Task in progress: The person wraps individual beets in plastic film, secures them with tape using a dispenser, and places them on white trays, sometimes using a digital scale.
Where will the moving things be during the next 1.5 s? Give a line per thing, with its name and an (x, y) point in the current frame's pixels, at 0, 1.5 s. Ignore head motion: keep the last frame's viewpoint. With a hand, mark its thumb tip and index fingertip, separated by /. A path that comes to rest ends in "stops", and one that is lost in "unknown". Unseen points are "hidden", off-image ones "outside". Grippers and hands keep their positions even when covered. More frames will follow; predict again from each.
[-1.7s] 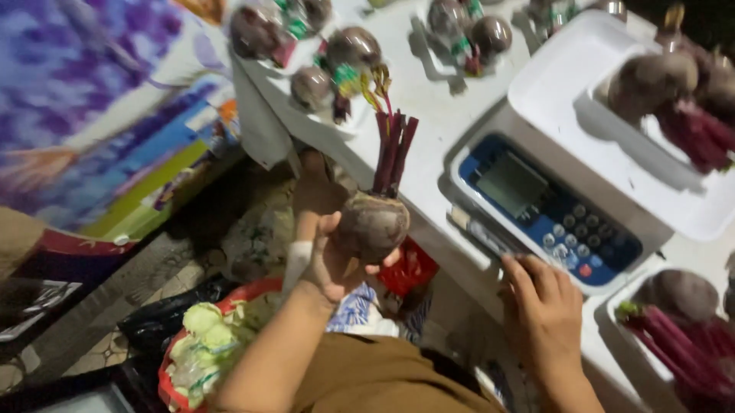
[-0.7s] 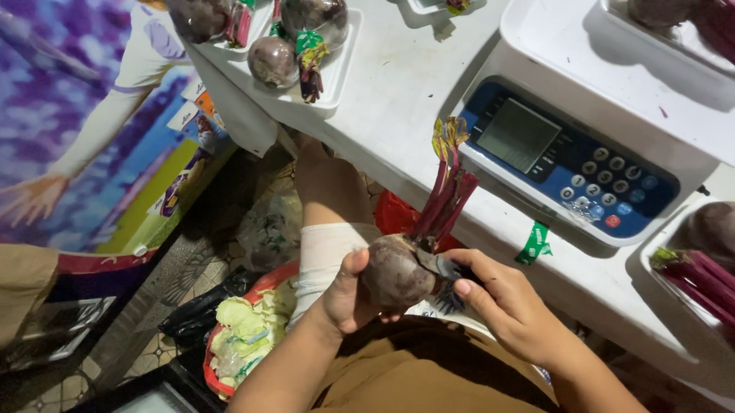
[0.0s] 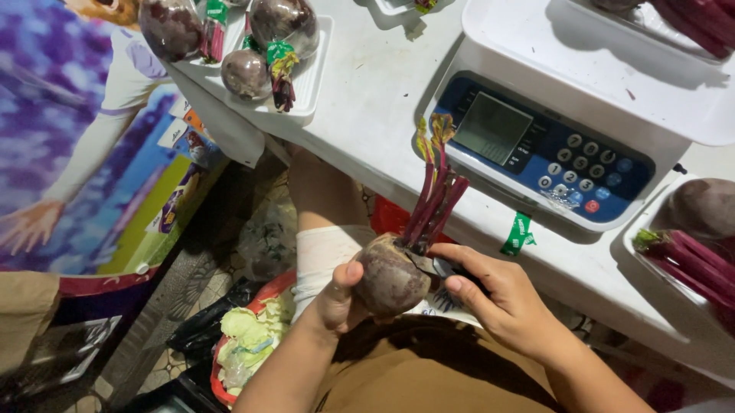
unwrapped beet with long stems: (392, 273) (371, 297)
black utility knife: (457, 273) (423, 286)
left hand: (362, 269)/(402, 247) (341, 287)/(393, 286)
right hand: (451, 277)/(431, 251) (432, 285)/(407, 252)

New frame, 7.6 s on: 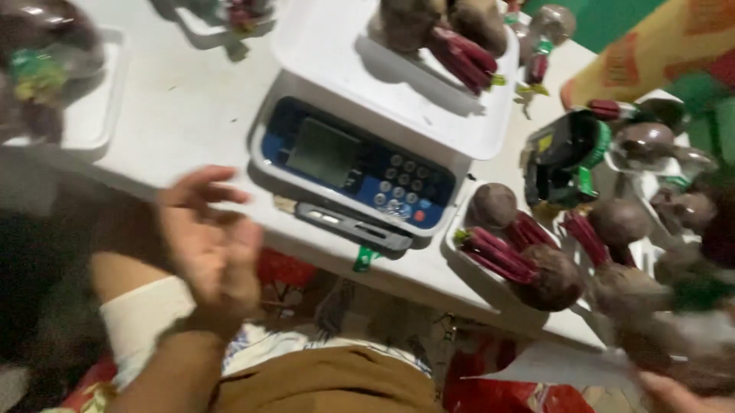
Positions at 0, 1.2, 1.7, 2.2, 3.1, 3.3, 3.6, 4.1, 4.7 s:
black utility knife: (350, 226) (361, 186) (344, 170) (373, 205) (388, 203) (390, 201) (387, 208) (370, 210) (366, 209)
film-wrapped beet: (687, 333) (240, 246) (242, 224) (241, 184) (273, 196) (265, 197) (267, 199) (287, 208) (293, 196)
green tape strip: (701, 294) (228, 200) (230, 173) (224, 133) (268, 151) (261, 151) (264, 151) (287, 160) (281, 150)
left hand: (249, 226)/(220, 180) (230, 265)/(242, 229) (230, 239)/(250, 200) (231, 192)/(254, 162) (279, 217)/(268, 173) (272, 215)/(266, 174) (271, 215)/(272, 181) (275, 219)/(304, 190) (306, 233)/(275, 172)
right hand: (582, 358)/(652, 275) (366, 209)/(363, 172) (348, 151)/(323, 139) (377, 165)/(342, 154) (387, 161)/(366, 157) (391, 158)/(366, 153) (384, 171)/(363, 158) (360, 194)/(338, 168) (342, 204)/(320, 173)

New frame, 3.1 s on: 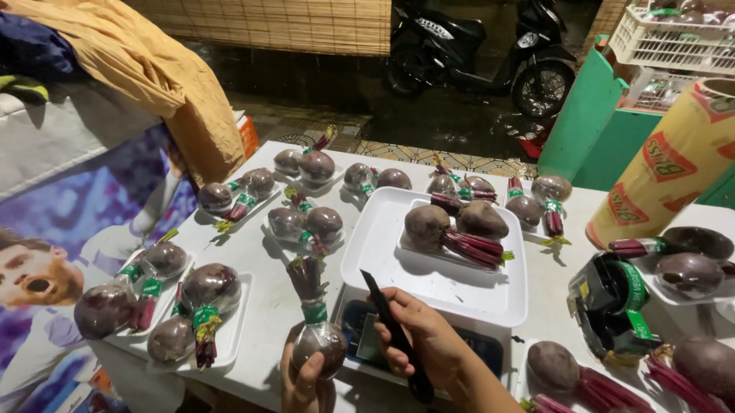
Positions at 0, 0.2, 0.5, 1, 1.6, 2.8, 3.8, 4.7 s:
black utility knife: (397, 335) (399, 333) (398, 339) (383, 342) (381, 342) (379, 337) (382, 349) (377, 338)
film-wrapped beet: (318, 344) (313, 346) (314, 347) (324, 350) (330, 341) (325, 354) (340, 363) (339, 365)
green tape strip: (314, 311) (309, 311) (310, 311) (322, 315) (320, 309) (326, 314) (333, 324) (330, 322)
left hand: (321, 359)/(316, 327) (316, 358)/(314, 328) (315, 358)/(318, 333) (314, 358)/(337, 335) (338, 368)/(319, 325) (299, 369)/(335, 348) (311, 379)/(346, 347) (321, 389)/(346, 359)
right hand: (388, 303)/(377, 303) (390, 301)/(375, 300) (387, 311)/(375, 304) (370, 330)/(357, 314) (361, 341)/(347, 320) (364, 337)/(346, 314) (366, 346)/(349, 326) (381, 347)/(359, 318)

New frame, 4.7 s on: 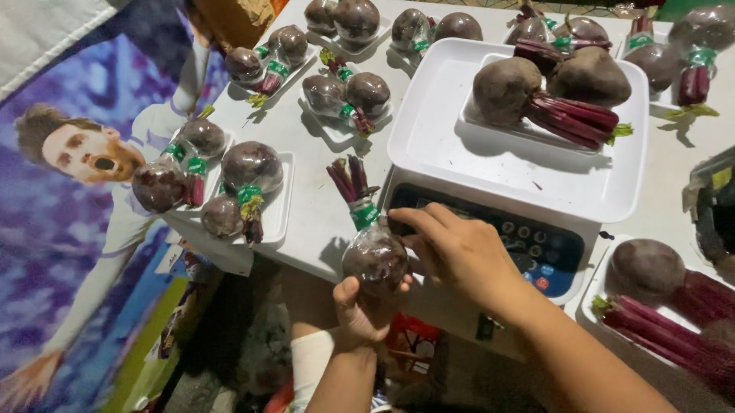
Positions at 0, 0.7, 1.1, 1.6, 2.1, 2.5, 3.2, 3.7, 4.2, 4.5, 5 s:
black utility knife: (416, 235) (435, 204) (397, 250) (393, 259) (393, 257) (442, 201) (409, 247) (418, 227) (438, 223) (461, 206) (488, 192)
film-wrapped beet: (376, 257) (315, 286) (317, 282) (328, 284) (335, 281) (320, 292) (360, 293) (364, 269) (366, 328) (323, 290) (317, 273)
green tape strip: (365, 215) (312, 236) (315, 233) (326, 234) (331, 232) (315, 241) (360, 243) (375, 231) (398, 240) (393, 219) (430, 192)
left hand: (356, 279)/(383, 252) (280, 301)/(323, 266) (282, 296)/(324, 260) (295, 295)/(330, 269) (301, 295)/(337, 268) (296, 316)/(323, 269) (327, 309)/(380, 280) (342, 270)/(374, 267) (339, 307)/(409, 318) (301, 297)/(337, 267) (315, 291)/(310, 257)
right hand: (420, 244)/(396, 213) (417, 223)/(409, 190) (376, 257)/(360, 224) (372, 267)/(358, 234) (372, 264)/(360, 232) (423, 202)/(421, 176) (378, 248)/(384, 257) (400, 228)/(396, 230) (419, 224)/(409, 221) (436, 199)/(440, 205) (477, 171)/(476, 171)

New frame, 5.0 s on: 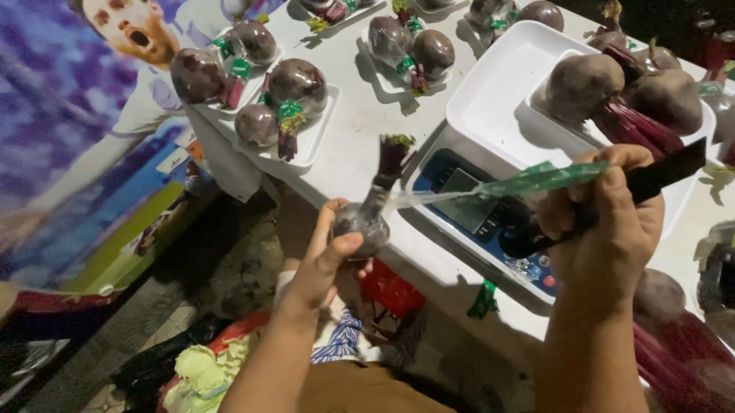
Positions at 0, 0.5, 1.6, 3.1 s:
black utility knife: (609, 197) (600, 202) (464, 228) (463, 225)
film-wrapped beet: (362, 227) (352, 266) (394, 266) (407, 256)
green tape strip: (537, 180) (566, 188) (474, 300) (403, 348)
left hand: (361, 244)/(354, 210) (326, 255)/(382, 243) (373, 219)/(425, 243) (389, 234)/(438, 274)
right hand: (607, 173)/(601, 173) (621, 159)/(612, 166) (431, 240)/(433, 241) (427, 215)/(422, 206)

